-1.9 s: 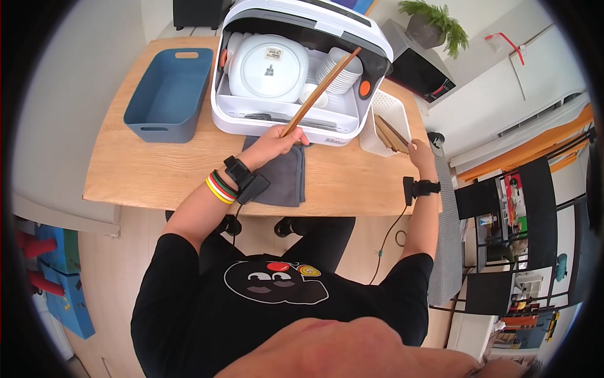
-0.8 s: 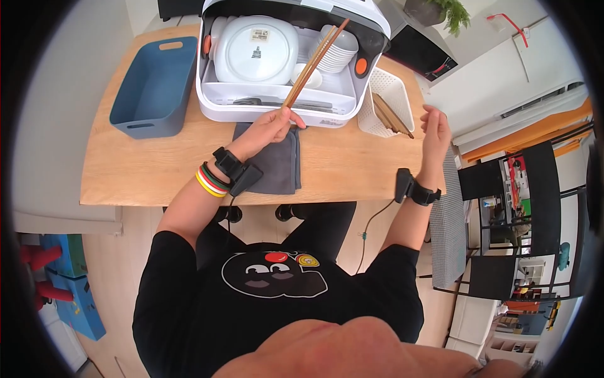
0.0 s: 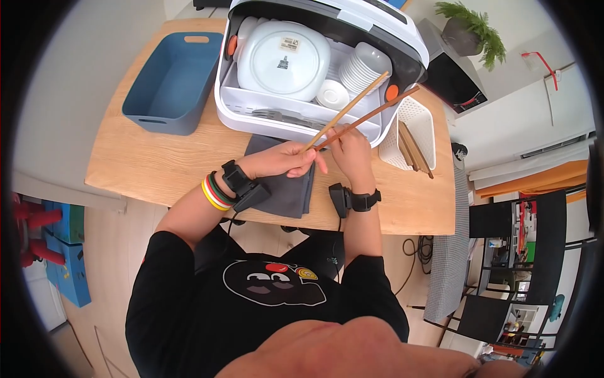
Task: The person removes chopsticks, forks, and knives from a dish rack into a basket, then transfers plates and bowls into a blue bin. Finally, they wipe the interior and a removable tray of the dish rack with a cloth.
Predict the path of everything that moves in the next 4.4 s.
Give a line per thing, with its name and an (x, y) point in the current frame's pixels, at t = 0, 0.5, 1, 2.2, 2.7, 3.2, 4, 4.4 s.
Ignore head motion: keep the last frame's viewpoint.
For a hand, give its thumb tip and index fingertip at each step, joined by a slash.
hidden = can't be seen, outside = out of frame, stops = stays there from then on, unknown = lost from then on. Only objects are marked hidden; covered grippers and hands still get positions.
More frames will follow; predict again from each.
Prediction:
pair of light and dark wooden chopsticks: (358, 112) (358, 116) (354, 113) (375, 116) (373, 114) (458, 150) (425, 149) (420, 151)
left hand: (316, 151)/(321, 173) (317, 151)/(322, 175) (316, 148)/(322, 172) (318, 154)/(322, 170) (318, 159)/(322, 172) (316, 147)/(318, 160) stops
right hand: (329, 130)/(333, 135) (333, 132)/(337, 137) (333, 128)/(337, 132) (337, 131)/(327, 134) (343, 131)/(335, 131) (390, 161)/(383, 156) (440, 168)/(440, 162) (435, 157)/(434, 158)

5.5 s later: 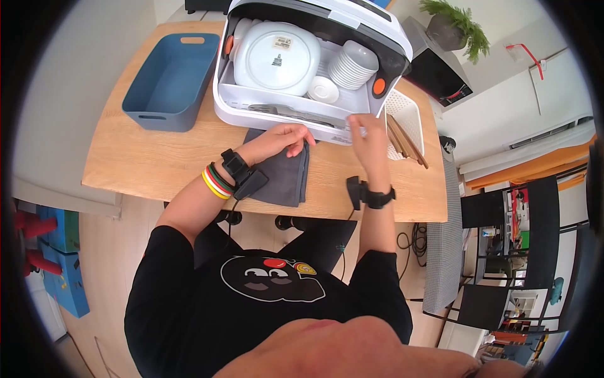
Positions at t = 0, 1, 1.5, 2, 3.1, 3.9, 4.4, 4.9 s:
metal fork: hidden hidden hidden hidden (292, 108) (287, 98) (291, 96) (308, 106)
right hand: (353, 118)/(353, 119) (315, 118)/(320, 122) (315, 118)/(319, 122) (315, 119)/(319, 122) (312, 118)/(321, 124) (307, 124)/(308, 127) (300, 128)/(295, 126) (333, 130)/(333, 130)

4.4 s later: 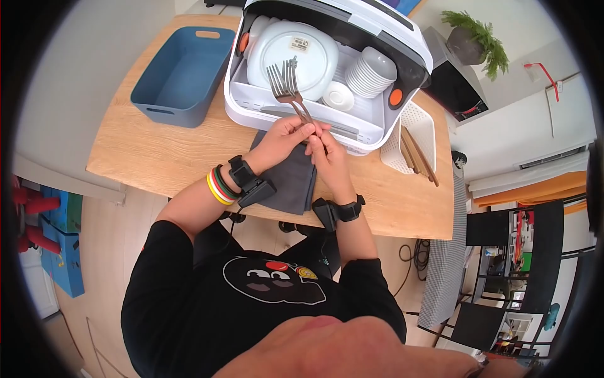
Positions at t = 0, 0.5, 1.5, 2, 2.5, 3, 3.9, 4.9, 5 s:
metal fork: (304, 106) (319, 123) (425, 155) (422, 152) (422, 153) (418, 162) stops
metal fork: (294, 107) (295, 113) (298, 115) (299, 115) (299, 114) (300, 116) (302, 116) (413, 137) (434, 140)
right hand: (312, 137)/(307, 134) (346, 142)/(346, 142) (430, 152)/(431, 152) (429, 151)/(430, 157) (429, 154)/(430, 154) (418, 142)/(420, 139) (323, 163)/(324, 139) (425, 188)/(423, 184) (442, 188)/(439, 185)

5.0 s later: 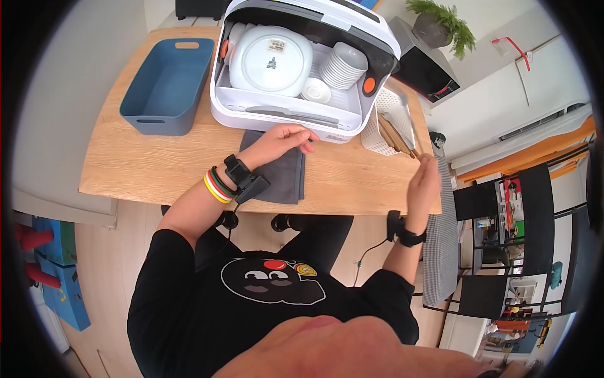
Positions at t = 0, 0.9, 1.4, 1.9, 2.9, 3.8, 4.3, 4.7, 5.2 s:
metal fork: (410, 118) (412, 124) (404, 124) (398, 131) stops
right hand: (423, 160)/(420, 158) (420, 132)/(419, 135) (413, 130)/(411, 132) (404, 130)/(407, 134) (326, 119)/(326, 116) (318, 113)/(321, 118) (318, 113)/(321, 122) stops

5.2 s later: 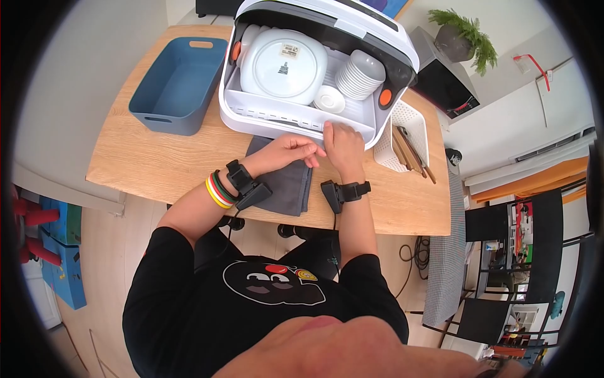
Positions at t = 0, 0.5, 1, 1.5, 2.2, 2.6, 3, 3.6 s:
pair of metal table knives: (299, 124) (305, 125) (313, 108) (287, 108) stops
left hand: (315, 147)/(323, 156) (314, 147)/(323, 154) (314, 144)/(323, 136) (310, 132)/(321, 123) (303, 128)/(314, 127) (303, 124)/(314, 127) (299, 122)/(308, 128) (299, 121)/(308, 128)
right hand: (328, 124)/(333, 136) (316, 137)/(334, 135) (330, 131)/(344, 135) (312, 139)/(316, 134) (306, 143)/(306, 132) (307, 142)/(309, 134) (306, 142)/(313, 135) (308, 141)/(315, 136)

